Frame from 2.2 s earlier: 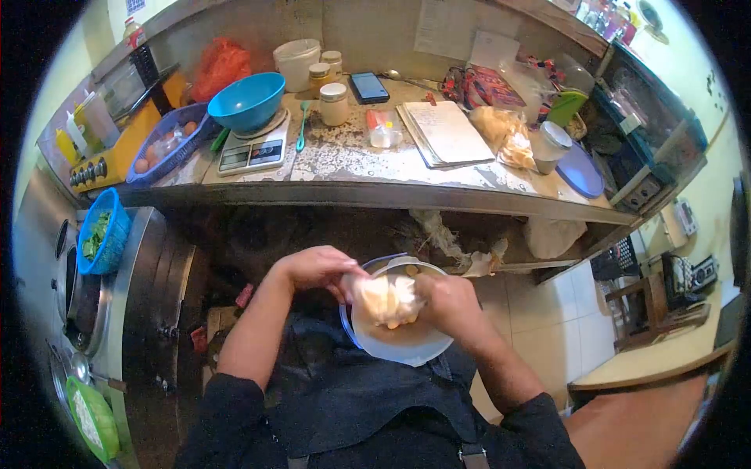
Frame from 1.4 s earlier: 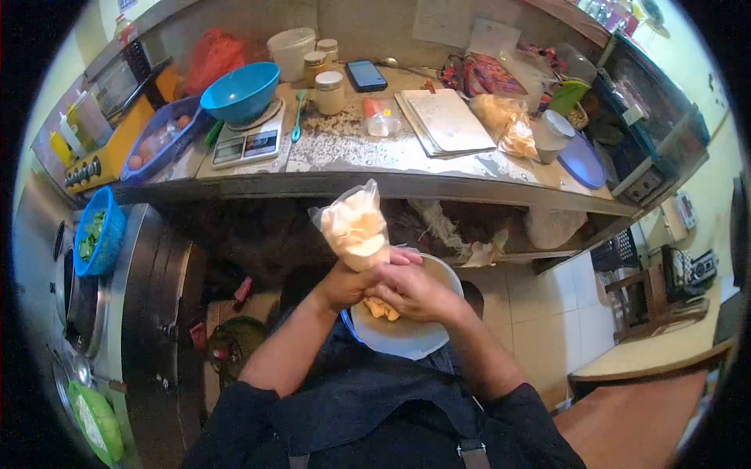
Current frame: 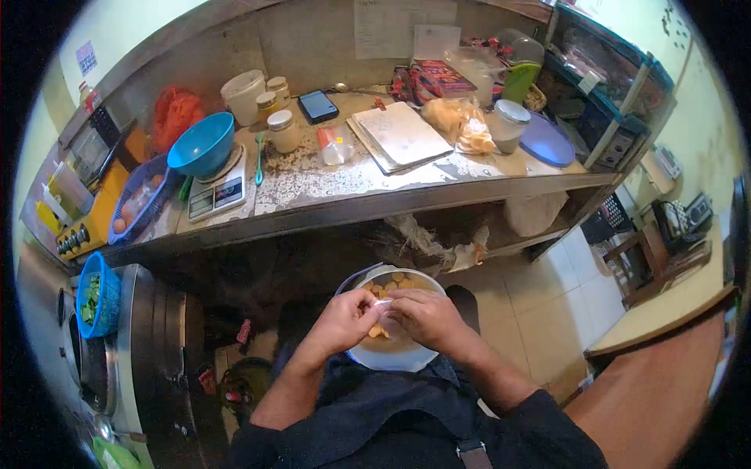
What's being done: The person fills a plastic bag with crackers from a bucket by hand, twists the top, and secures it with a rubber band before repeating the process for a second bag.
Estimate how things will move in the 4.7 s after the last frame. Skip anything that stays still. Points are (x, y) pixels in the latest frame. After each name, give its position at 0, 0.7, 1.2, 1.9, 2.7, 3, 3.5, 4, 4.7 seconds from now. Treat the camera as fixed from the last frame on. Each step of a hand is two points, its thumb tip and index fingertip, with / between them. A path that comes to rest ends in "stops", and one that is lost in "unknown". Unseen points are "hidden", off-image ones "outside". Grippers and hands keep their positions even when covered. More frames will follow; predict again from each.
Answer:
clear plastic bag full of crackers: (385, 317) (392, 335) (379, 333) (376, 319) (390, 321) (383, 319) (391, 332) (384, 328) (387, 338)
left hand: (383, 308)/(376, 311) (381, 309)/(383, 299) (375, 312)/(374, 305) (371, 300)/(369, 300) (382, 305)/(378, 298) (385, 305)/(383, 293) (377, 306)/(378, 298) (378, 314)/(379, 305) (378, 311)/(376, 305)
right hand: (391, 318)/(394, 306) (391, 304)/(393, 303) (383, 309)/(383, 310) (380, 315)/(373, 297) (394, 312)/(385, 297) (394, 310)/(393, 299) (391, 300)/(394, 300) (387, 308)/(390, 303) (382, 315)/(383, 310)

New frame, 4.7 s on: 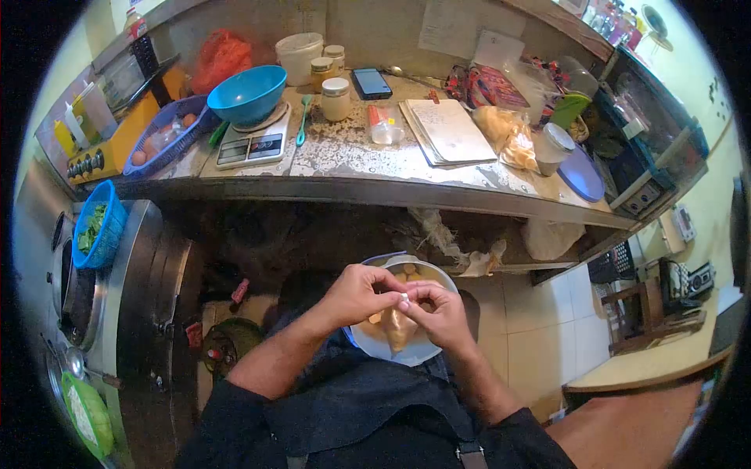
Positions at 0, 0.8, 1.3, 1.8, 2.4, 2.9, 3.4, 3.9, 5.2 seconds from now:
clear plastic bag full of crackers: (398, 327) (392, 328) (388, 340) (397, 350) (399, 325) (512, 138) stops
clear plastic bag: hidden hidden hidden hidden hidden hidden hidden (383, 133) (405, 327)
left hand: (400, 299)/(399, 292) (395, 305)/(394, 297) (391, 321)/(387, 312) (390, 327)/(386, 318) (387, 303)/(382, 295) (363, 144)/(359, 139) (379, 140)/(381, 132) (384, 135)/(384, 129) (409, 223)/(401, 215)
right hand: (403, 304)/(404, 299) (407, 308)/(402, 300) (399, 307)/(394, 307) (395, 321)/(391, 322) (405, 319)/(410, 312) (520, 127)/(527, 125) (392, 140)/(397, 131) (388, 135)/(390, 131) (442, 321)/(450, 302)

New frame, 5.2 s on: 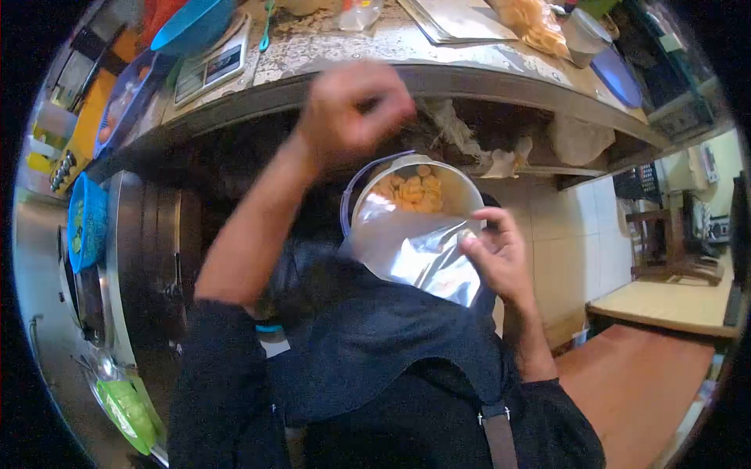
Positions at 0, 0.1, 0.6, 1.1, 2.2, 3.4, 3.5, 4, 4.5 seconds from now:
clear plastic bag: (420, 251) (407, 280) (391, 297) (374, 302) (438, 233) (396, 240) (401, 253) (403, 248) (398, 220)
left hand: (409, 113)/(398, 103) (430, 247)/(446, 194) (395, 290)/(394, 275) (360, 286)/(355, 282) (423, 238)/(421, 215) (372, 227)/(384, 232) (381, 238)/(391, 241) (396, 248)/(399, 239) (400, 229)/(399, 208)
right hand: (466, 241)/(475, 216) (444, 260)/(449, 237) (401, 190)/(407, 187) (407, 185)/(411, 181) (482, 240)/(489, 241) (409, 225)/(414, 202) (397, 220)/(400, 198) (396, 238)/(394, 229) (436, 209)/(433, 203)

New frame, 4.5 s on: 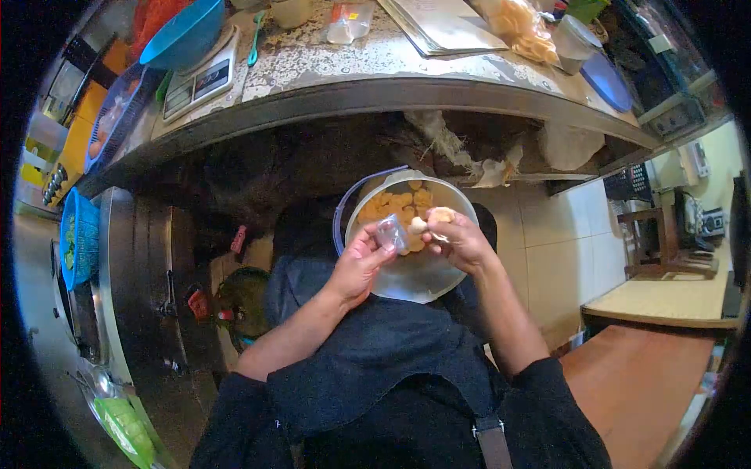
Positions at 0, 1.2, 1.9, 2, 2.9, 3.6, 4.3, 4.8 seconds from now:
clear plastic bag: (391, 236) (394, 254) (388, 265) (389, 260) (400, 238) (395, 246) (382, 275) (389, 254)
small handful of round crackers: hidden hidden hidden hidden (420, 236) (397, 242) hidden hidden
left hand: (393, 245)/(391, 224) (395, 243)/(391, 239) (391, 261)/(375, 260) (394, 266)/(381, 260) (396, 239)/(389, 224) (392, 243)/(387, 230) (383, 263)/(373, 270) (382, 249)/(380, 249)
right hand: (429, 223)/(425, 217) (410, 264)/(402, 237) (390, 249)/(394, 231) (392, 253)/(391, 230) (430, 223)/(409, 230) (412, 244)/(418, 235) (380, 247)/(385, 234) (409, 217)/(412, 213)

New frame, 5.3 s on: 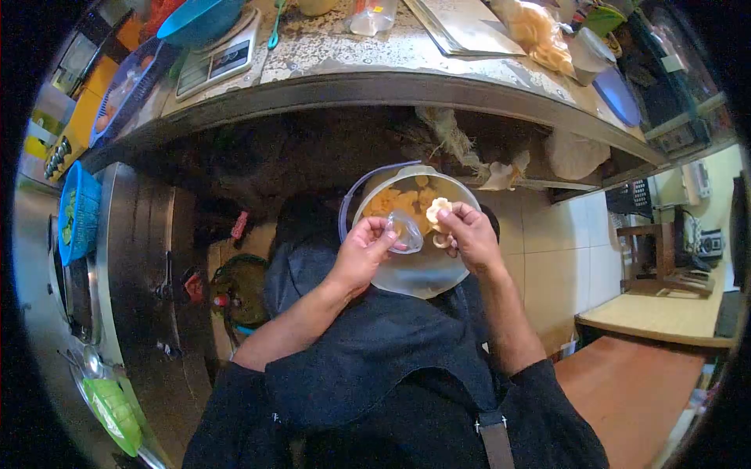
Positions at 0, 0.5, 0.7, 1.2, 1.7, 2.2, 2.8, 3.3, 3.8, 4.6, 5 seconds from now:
clear plastic bag: (402, 234) (404, 231) (401, 234) (401, 234) (395, 248) (392, 258) (395, 257) (392, 248) (404, 228) (404, 234) (399, 236)
left hand: (394, 233)/(391, 224) (394, 233)/(395, 222) (396, 231)/(399, 222) (387, 228)/(389, 223) (385, 241)/(382, 233) (384, 246)/(383, 242) (383, 241)/(384, 245) (379, 235)/(382, 239) (393, 215)/(394, 215) (401, 227)/(405, 224) (401, 227)/(402, 221)
right hand: (442, 212)/(439, 215) (438, 211)/(431, 209) (435, 204)/(425, 200) (430, 226)/(428, 216) (443, 298)/(448, 283) (381, 233)/(382, 221) (383, 252)/(383, 250) (413, 223)/(417, 220) (428, 221)/(422, 220) (435, 202)/(422, 196) (435, 201)/(424, 195)

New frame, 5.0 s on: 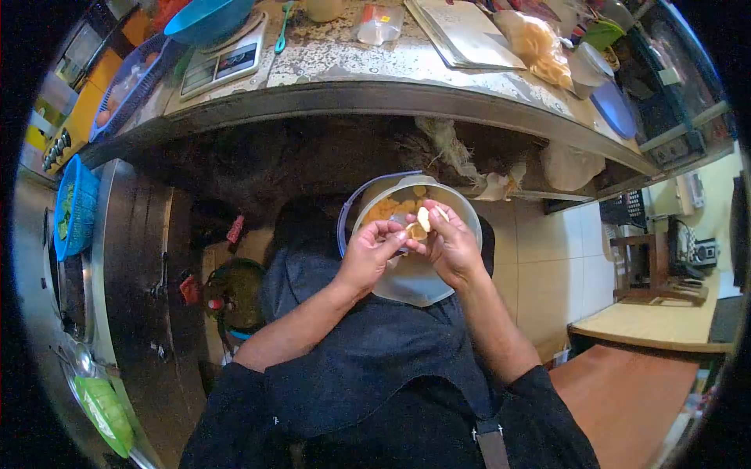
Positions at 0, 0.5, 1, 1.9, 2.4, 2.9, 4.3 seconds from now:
clear plastic bag: (399, 244) (404, 237) (405, 235) (387, 272) (380, 261) (383, 265) (406, 238)
small handful of round crackers: (422, 223) (430, 216) (432, 226) (520, 324) hidden hidden hidden
left hand: (401, 234)/(402, 229) (403, 234)/(402, 221) (402, 237)/(397, 213) (387, 269)/(385, 256) (378, 255)/(366, 251) (382, 254)/(368, 252) (397, 245)/(389, 213)
right hand: (435, 210)/(424, 204) (437, 208)/(432, 202) (429, 230)/(422, 218) (530, 352)/(539, 323) (428, 243)/(422, 223) (375, 253)/(379, 241) (433, 237)/(433, 233)

